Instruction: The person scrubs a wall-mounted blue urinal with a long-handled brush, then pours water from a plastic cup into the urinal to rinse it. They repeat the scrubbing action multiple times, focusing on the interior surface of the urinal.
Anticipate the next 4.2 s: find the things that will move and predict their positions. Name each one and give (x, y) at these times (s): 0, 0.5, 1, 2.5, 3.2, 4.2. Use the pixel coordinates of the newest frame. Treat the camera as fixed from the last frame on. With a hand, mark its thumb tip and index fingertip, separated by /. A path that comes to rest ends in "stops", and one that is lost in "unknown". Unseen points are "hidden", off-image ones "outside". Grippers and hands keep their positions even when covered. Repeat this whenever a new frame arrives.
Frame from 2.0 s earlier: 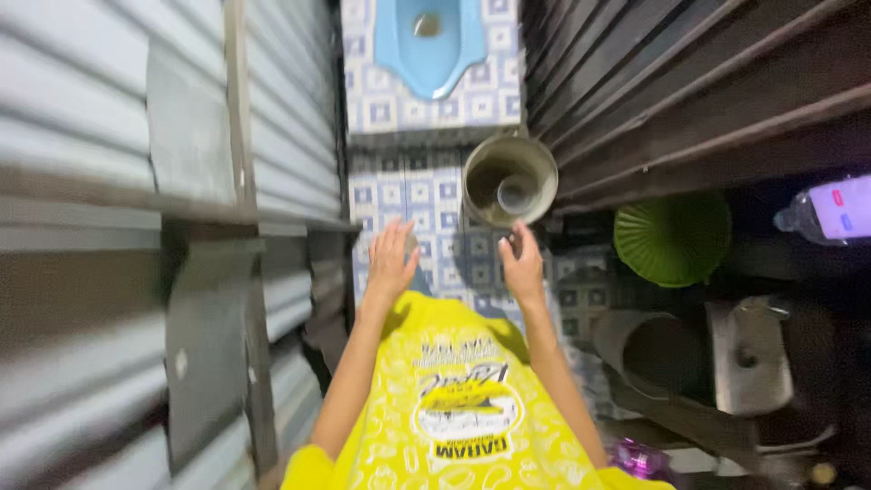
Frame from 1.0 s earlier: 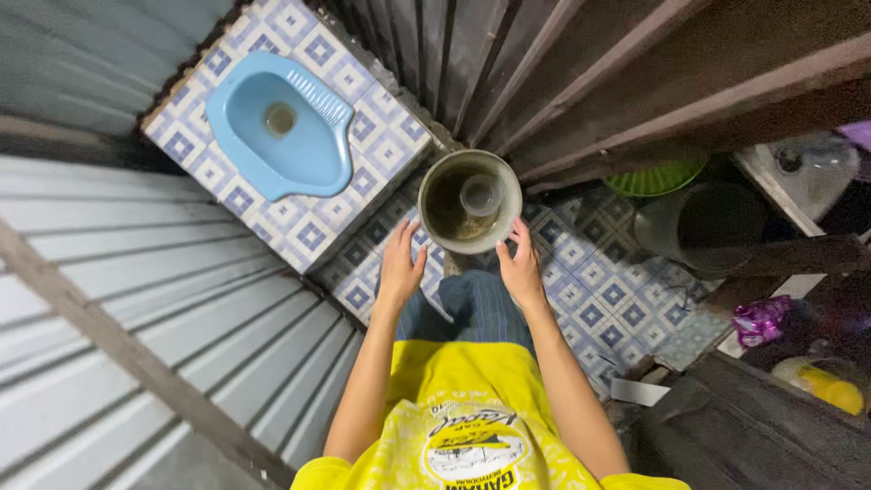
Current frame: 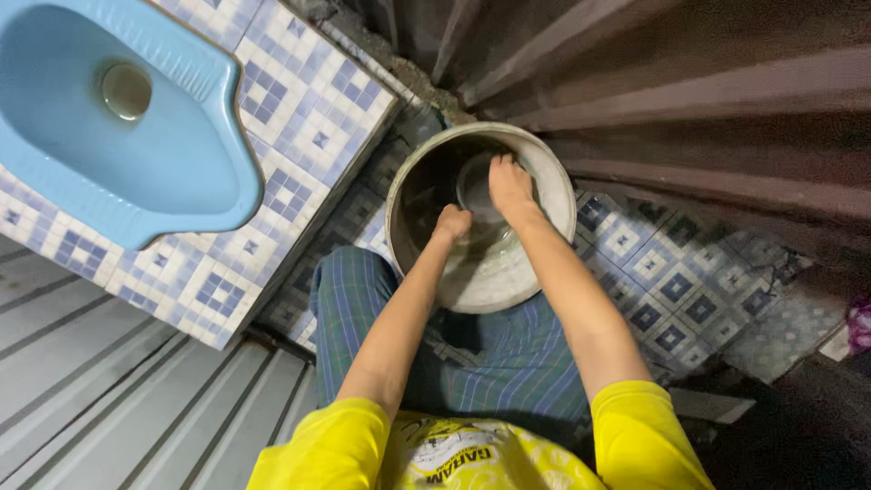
clear plastic bowl: (483, 186) (492, 215) (487, 221) (467, 197) (362, 63) (152, 161)
left hand: (468, 215)/(464, 224) (469, 224)/(461, 223) (456, 225)/(450, 224) (390, 266)/(371, 231) (285, 107)/(267, 81) (64, 247)/(42, 237)
right hand: (499, 177)/(499, 162) (505, 190)/(506, 178) (506, 194)/(510, 201) (492, 235)/(496, 221) (344, 63)/(350, 61) (31, 177)/(50, 177)

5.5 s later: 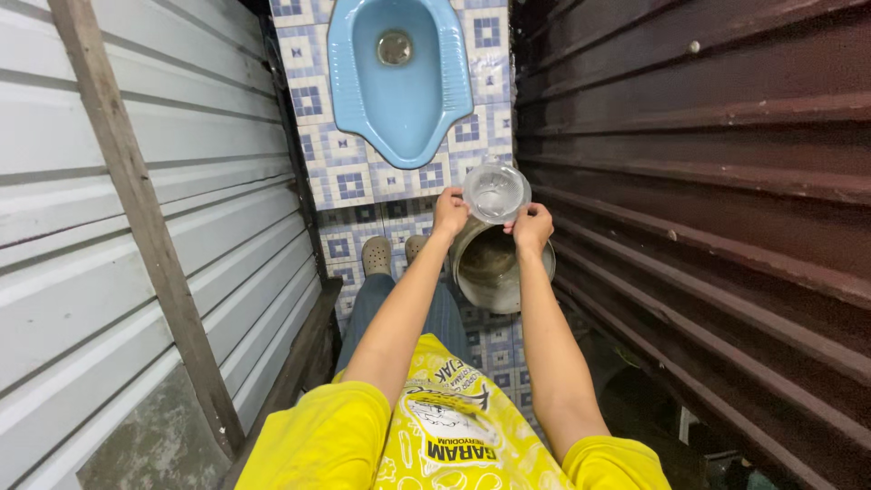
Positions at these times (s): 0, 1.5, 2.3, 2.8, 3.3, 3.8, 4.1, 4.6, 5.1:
clear plastic bowl: (495, 192) (468, 201) (390, 173) (450, 152) (459, 221) (476, 280) (501, 268) stops
left hand: (468, 205)/(463, 189) (443, 210)/(439, 196) (367, 195)/(356, 180) (418, 166)/(413, 151) (434, 226)/(432, 210) (447, 265)/(447, 248) (433, 282)/(439, 260) (443, 297)/(463, 267) (520, 346)/(551, 324)
right hand: (522, 205)/(521, 207) (496, 211)/(497, 211) (420, 174)/(422, 169) (483, 166)/(485, 163) (484, 235)/(486, 230) (491, 299)/(496, 296) (474, 305)/(487, 306) (495, 352)/(517, 348) (557, 405)/(591, 407)

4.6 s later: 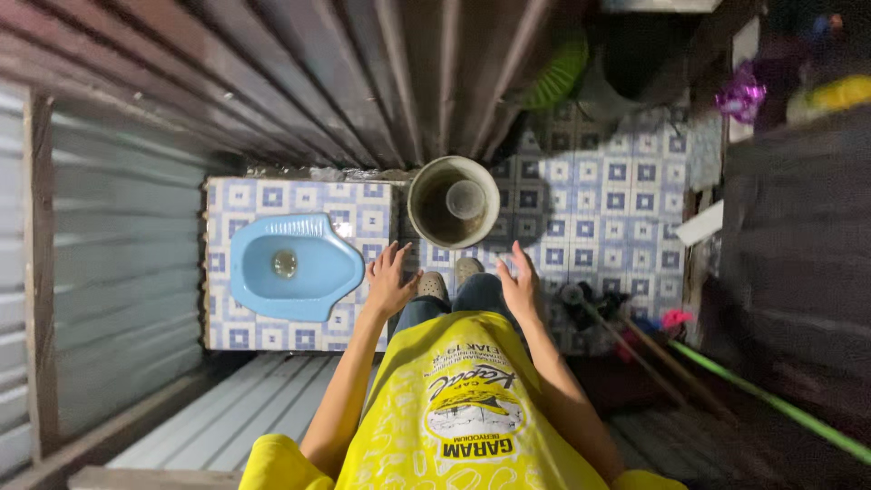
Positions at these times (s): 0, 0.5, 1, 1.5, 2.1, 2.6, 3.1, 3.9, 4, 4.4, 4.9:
long wooden-handled toilet brush: (642, 361) (642, 361) (642, 361) (642, 361) (642, 361) (642, 361) (642, 361) (642, 361) (642, 361) (642, 361) (446, 447)
left hand: (420, 275)/(408, 245) (494, 239)/(485, 203) (599, 205)/(600, 162) (612, 188)/(605, 142) (635, 221)/(612, 186) (593, 270)/(555, 258) (605, 391)/(573, 402) outside outside outside (537, 488)/outside
right hand: (498, 261)/(516, 240) (580, 238)/(607, 207) (660, 207)/(695, 170) (664, 182)/(687, 141) (712, 202)/(722, 157) (683, 223)/(671, 180) (631, 300)/(630, 299) (485, 359)/(478, 381) (503, 350)/(494, 372) (492, 371)/(476, 358) (465, 408)/(469, 399)

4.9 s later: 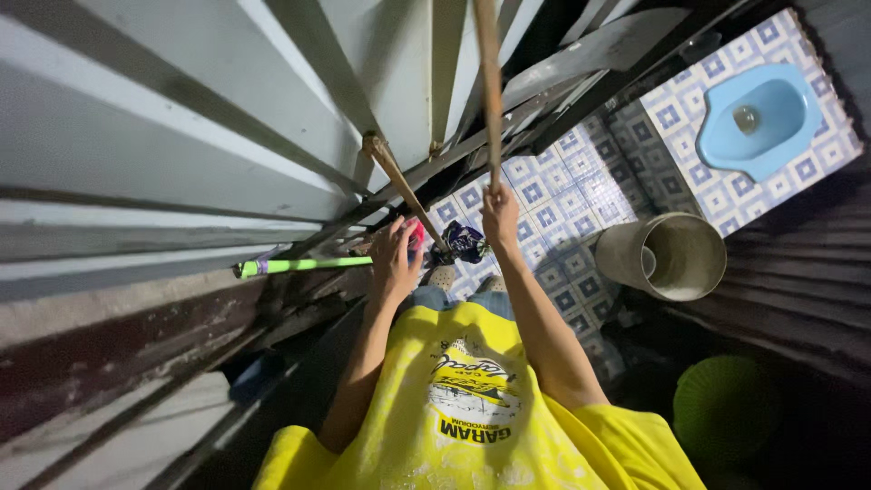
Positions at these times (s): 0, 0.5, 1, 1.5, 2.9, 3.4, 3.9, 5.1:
long wooden-handled toilet brush: (495, 157) (624, 338) (633, 416) (651, 415) (729, 245) (753, 104) (773, 13) outside
left hand: (421, 249)/(413, 223) (438, 297)/(433, 273) (467, 332)/(462, 309) (532, 326)/(530, 318) (595, 249)/(590, 254) (608, 172)/(604, 180) (622, 136)/(617, 145) (601, 120)/(630, 113)
right hand: (486, 188)/(488, 194) (569, 303)/(561, 302) (616, 415)/(597, 398) (617, 430)/(597, 404) (595, 294)/(589, 298) (612, 205)/(599, 210) (637, 159)/(623, 165) (635, 133)/(631, 141)

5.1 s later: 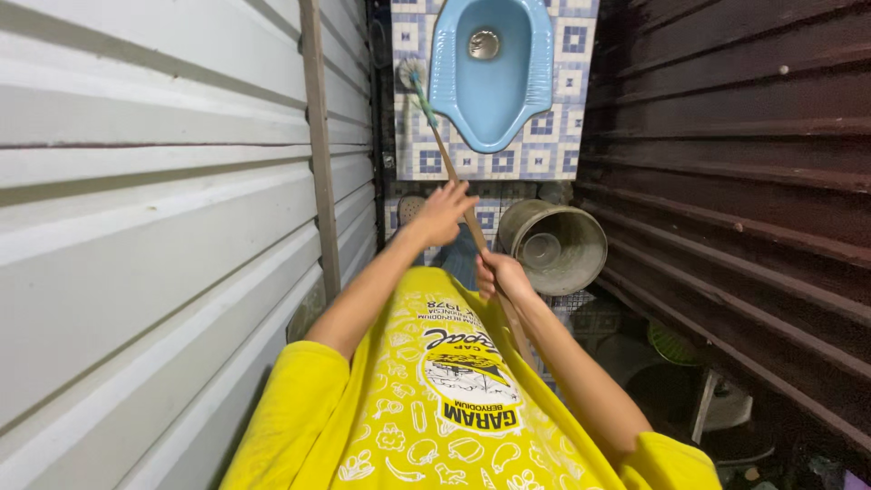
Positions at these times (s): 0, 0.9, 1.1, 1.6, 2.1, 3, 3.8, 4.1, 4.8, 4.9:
long wooden-handled toilet brush: (475, 229) (464, 208) (463, 201) (457, 183) (470, 194) (472, 165) (476, 190) (473, 143) (493, 158) (500, 168)
left hand: (449, 228)/(474, 200) (455, 201)/(460, 184) (461, 183)/(458, 168) (453, 166)/(451, 153) (468, 184)/(465, 172) (462, 146)/(467, 130) (471, 180)/(471, 169) (460, 123)/(465, 121) (483, 139)/(485, 130) (490, 160)/(492, 148)
right hand: (485, 253)/(483, 270) (471, 232)/(470, 245) (473, 220)/(467, 232) (468, 203)/(465, 217) (478, 219)/(479, 234) (479, 184)/(484, 202) (492, 220)/(489, 232) (484, 159)/(482, 172) (506, 177)/(503, 190) (515, 199)/(512, 213)

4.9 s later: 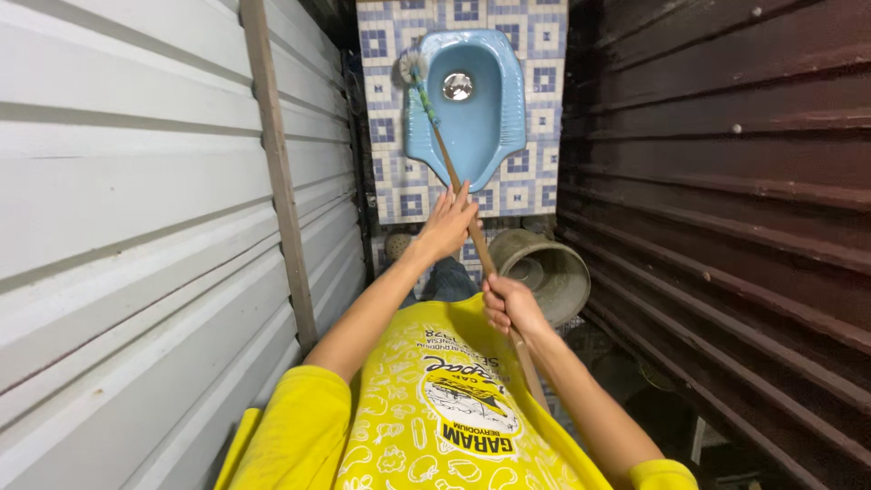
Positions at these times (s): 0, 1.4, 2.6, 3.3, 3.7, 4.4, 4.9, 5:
long wooden-handled toilet brush: (479, 240) (486, 305) (475, 318) (509, 403) (493, 397) (483, 390) (477, 403) (477, 402)
left hand: (470, 226)/(472, 213) (475, 289)/(477, 273) (468, 298)/(470, 280) (511, 385)/(508, 364) (492, 379)/(489, 361) (486, 371)/(482, 354) (477, 380)/(472, 363) (478, 384)/(475, 367)
right hand: (492, 277)/(490, 292) (505, 344)/(504, 359) (488, 360)/(484, 372) (513, 451)/(507, 463) (497, 447)/(494, 459) (486, 438)/(482, 452) (485, 452)/(481, 465) (484, 455)/(480, 469)

